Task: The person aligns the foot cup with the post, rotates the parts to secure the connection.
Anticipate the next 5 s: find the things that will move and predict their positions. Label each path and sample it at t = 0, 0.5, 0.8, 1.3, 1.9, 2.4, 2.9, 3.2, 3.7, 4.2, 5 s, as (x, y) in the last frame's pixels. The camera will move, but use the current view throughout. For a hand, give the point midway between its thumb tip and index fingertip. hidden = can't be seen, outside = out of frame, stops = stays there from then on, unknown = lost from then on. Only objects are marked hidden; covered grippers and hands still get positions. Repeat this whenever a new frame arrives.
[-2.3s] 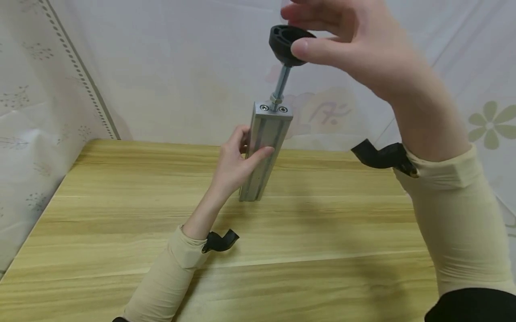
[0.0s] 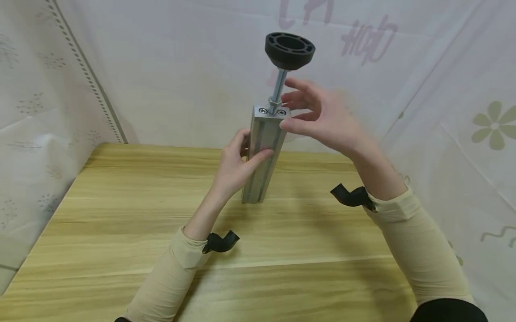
silver aluminum post: (263, 157) (262, 156) (262, 156) (263, 157) (256, 158) (253, 168) (250, 177) (250, 181) (247, 189) (248, 190) (252, 191)
black foot cup with threaded stem: (286, 62) (286, 63) (286, 63) (292, 61) (322, 61) (345, 96) (353, 132) (353, 145) (351, 162) (349, 169) (348, 174)
left hand: (260, 143) (260, 145) (260, 145) (260, 144) (258, 144) (262, 149) (270, 159) (272, 165) (274, 173) (275, 176) (276, 178)
right hand: (276, 100) (263, 123) (263, 124) (265, 124) (273, 131) (280, 137) (287, 155) (289, 163) (288, 173) (287, 178) (291, 180)

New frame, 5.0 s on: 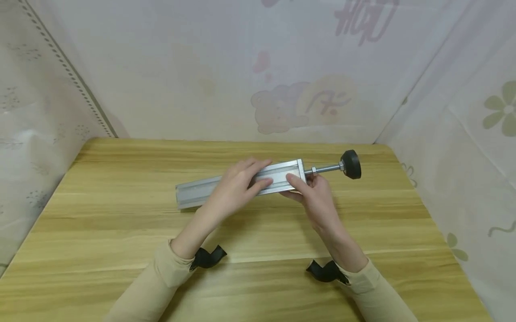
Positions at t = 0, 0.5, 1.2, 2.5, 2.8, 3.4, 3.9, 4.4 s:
silver aluminum post: (240, 185) (237, 188) (230, 193) (225, 196) (223, 196) (221, 197) stops
black foot cup with threaded stem: (343, 165) (339, 170) (332, 178) (323, 187) (321, 188) (316, 193) (314, 196) (313, 197)
left hand: (266, 171) (268, 176) (261, 188) (255, 195) (253, 196) (251, 197) stops
right hand: (282, 173) (280, 176) (274, 182) (278, 209) (293, 215) (326, 185) (319, 191) (315, 195)

